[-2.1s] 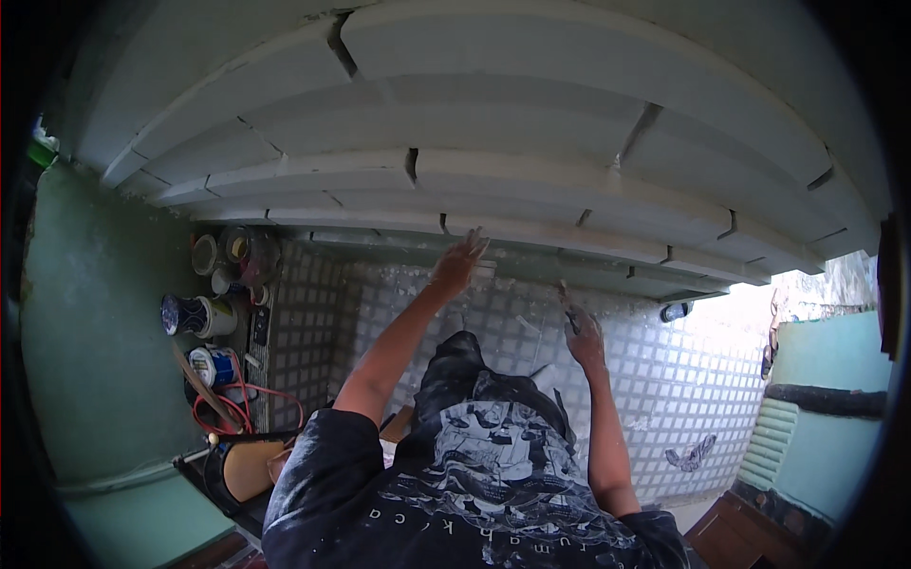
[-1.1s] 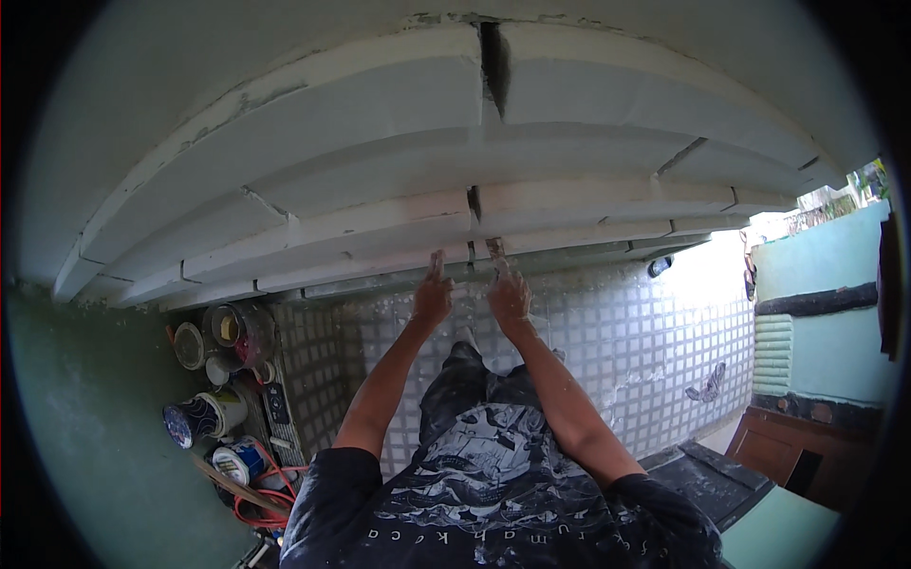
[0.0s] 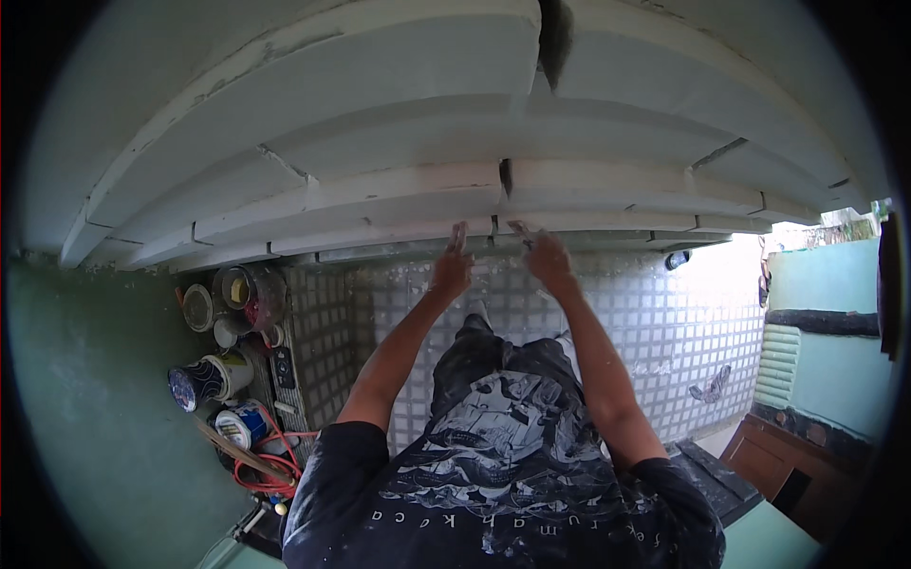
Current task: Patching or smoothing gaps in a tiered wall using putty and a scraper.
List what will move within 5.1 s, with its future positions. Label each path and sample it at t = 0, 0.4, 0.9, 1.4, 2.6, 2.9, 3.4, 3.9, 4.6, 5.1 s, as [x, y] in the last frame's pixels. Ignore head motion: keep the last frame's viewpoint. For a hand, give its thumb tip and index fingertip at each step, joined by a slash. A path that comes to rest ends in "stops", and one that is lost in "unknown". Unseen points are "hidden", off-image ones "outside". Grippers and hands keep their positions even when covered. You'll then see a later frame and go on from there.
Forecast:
putty scraper with dark handle: [525, 236] [529, 243] [540, 251] [545, 243] [567, 236] [586, 229] [627, 241] [629, 243] [630, 241] [619, 230]
folded dusty sandpaper: hidden hidden [473, 262] hidden [462, 264] [464, 261] [466, 262] [452, 262] stops
left hand: [464, 270]/[469, 266] [466, 272]/[470, 267] [460, 269]/[470, 262] [459, 266]/[466, 263] [454, 266]/[459, 259] [454, 265]/[462, 261] [462, 264]/[463, 235] [450, 268]/[451, 260] stops
right hand: [529, 253]/[531, 246] [532, 253]/[533, 246] [538, 265]/[537, 253] [544, 259]/[546, 245] [567, 257]/[567, 248] [578, 249]/[576, 237] [628, 250]/[628, 242] [628, 252]/[632, 245] [626, 252]/[632, 246] [615, 237]/[618, 234]

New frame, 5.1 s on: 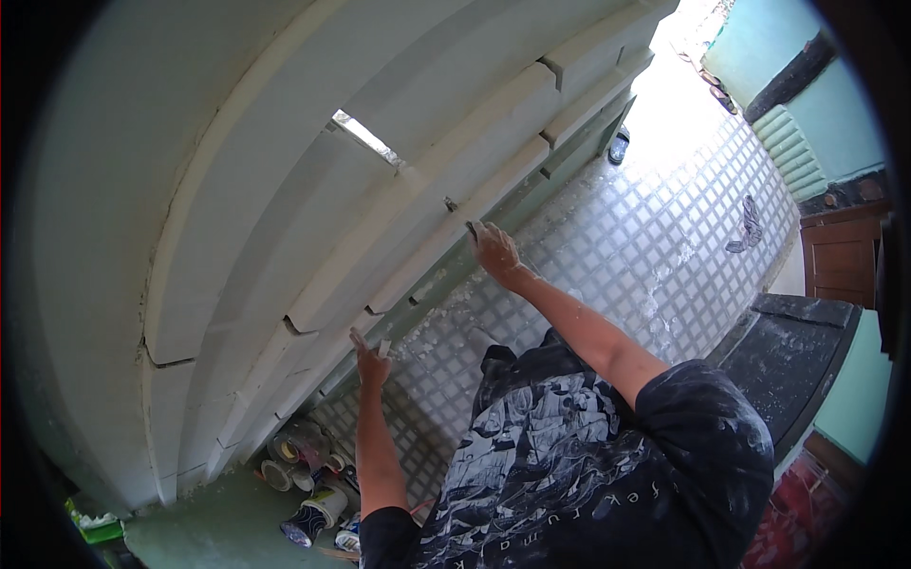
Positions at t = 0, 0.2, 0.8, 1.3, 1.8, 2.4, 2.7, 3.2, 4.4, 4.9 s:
putty scraper with dark handle: [468, 225] [466, 223] [460, 211] [462, 219] [457, 211] [456, 210] [454, 201] [538, 271] [547, 262] [503, 303]
folded dusty sandpaper: [383, 349] [385, 348] [386, 347] [386, 349] [384, 346] [384, 348] [381, 342] [476, 335] [492, 299] [465, 331]
left hand: [385, 354]/[383, 345] [388, 352]/[381, 346] [388, 353]/[384, 346] [386, 354]/[383, 348] [384, 355]/[390, 346] [388, 353]/[383, 345] [381, 352]/[387, 344] [482, 337]/[484, 329] [491, 288]/[497, 293] [457, 320]/[468, 325]
right hand: [468, 235]/[474, 227] [464, 233]/[469, 223] [460, 221]/[465, 210] [462, 228]/[466, 220] [456, 221]/[458, 209] [461, 222]/[467, 217] [454, 207]/[458, 200] [535, 274]/[536, 262] [562, 271]/[549, 253] [522, 306]/[505, 292]

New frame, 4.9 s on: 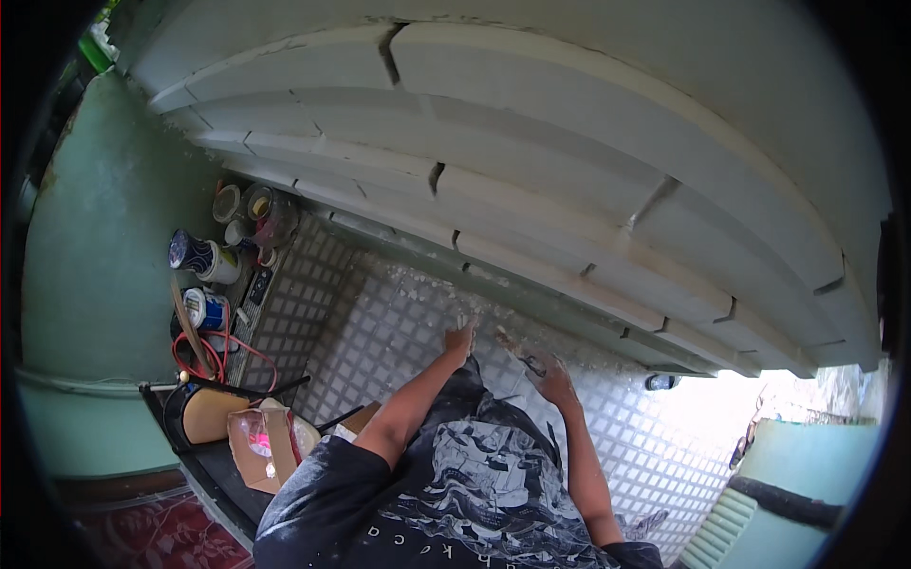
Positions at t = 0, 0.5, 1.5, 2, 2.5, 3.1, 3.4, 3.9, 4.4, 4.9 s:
putty scraper with dark handle: [520, 353] [524, 336] [472, 308] [383, 314] [389, 272] [418, 268] [436, 268] [538, 280] [608, 296] [613, 304]
folded dusty sandpaper: [467, 329] [475, 298] [497, 325] [496, 215] [535, 227] [607, 275] [692, 307] [744, 342] [779, 364] [805, 378]
left hand: [474, 316]/[473, 328] [489, 297]/[483, 301] [501, 322]/[484, 306] [403, 312]/[398, 305] [398, 274]/[398, 269] [424, 274]/[434, 268] [464, 299]/[458, 275] [542, 310]/[554, 272] [596, 299]/[616, 292] [604, 308]/[626, 298]
right hand: [525, 371]/[530, 351] [522, 355]/[529, 346] [488, 349]/[492, 325] [489, 236]/[496, 216] [545, 252]/[544, 221] [601, 301]/[616, 270] [684, 333]/[698, 307] [744, 358]/[758, 340] [779, 377]/[790, 364] [805, 388]/[814, 378]

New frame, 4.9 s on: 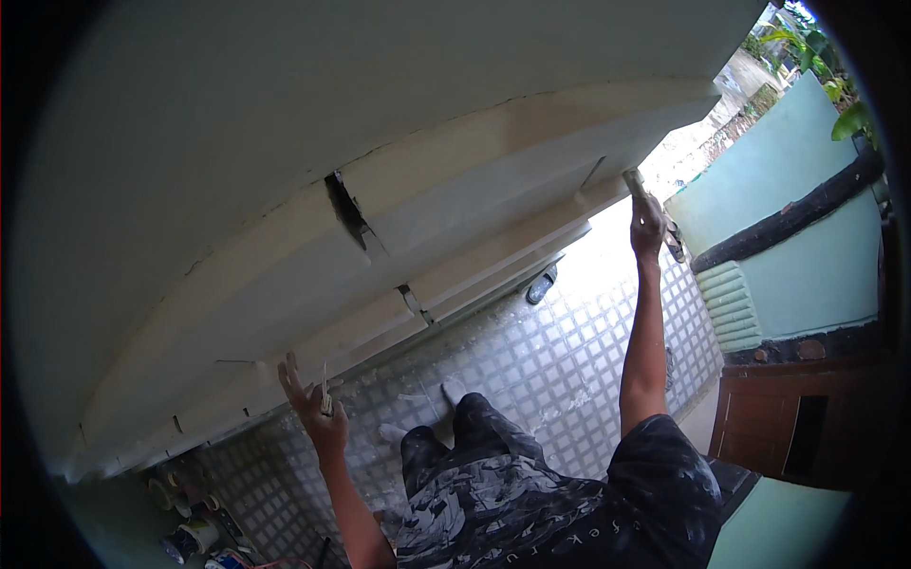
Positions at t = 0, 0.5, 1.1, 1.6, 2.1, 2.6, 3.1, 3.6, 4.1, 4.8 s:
putty scraper with dark handle: [326, 394] [326, 388] [324, 389] [361, 461] [432, 506] [448, 474] [423, 437] [411, 387] [447, 463] [410, 423]
folded dusty sandpaper: [635, 188] [633, 188] [656, 180] [532, 272] [457, 301] [502, 261] [725, 96] [574, 99] [588, 88] [724, 96]
left hand: [325, 403]/[329, 380] [326, 400]/[333, 381] [327, 400]/[332, 379] [391, 459]/[378, 449] [463, 491]/[445, 492] [465, 453]/[443, 451] [448, 417]/[422, 403] [447, 380]/[429, 364] [475, 450]/[457, 439] [436, 393]/[399, 379]
right hand: [646, 196]/[646, 176] [642, 192]/[642, 175] [654, 184]/[649, 186] [548, 281]/[546, 264] [476, 315]/[459, 313] [519, 301]/[492, 280] [724, 103]/[723, 86] [556, 122]/[549, 90] [602, 112]/[589, 81] [716, 100]/[720, 82]

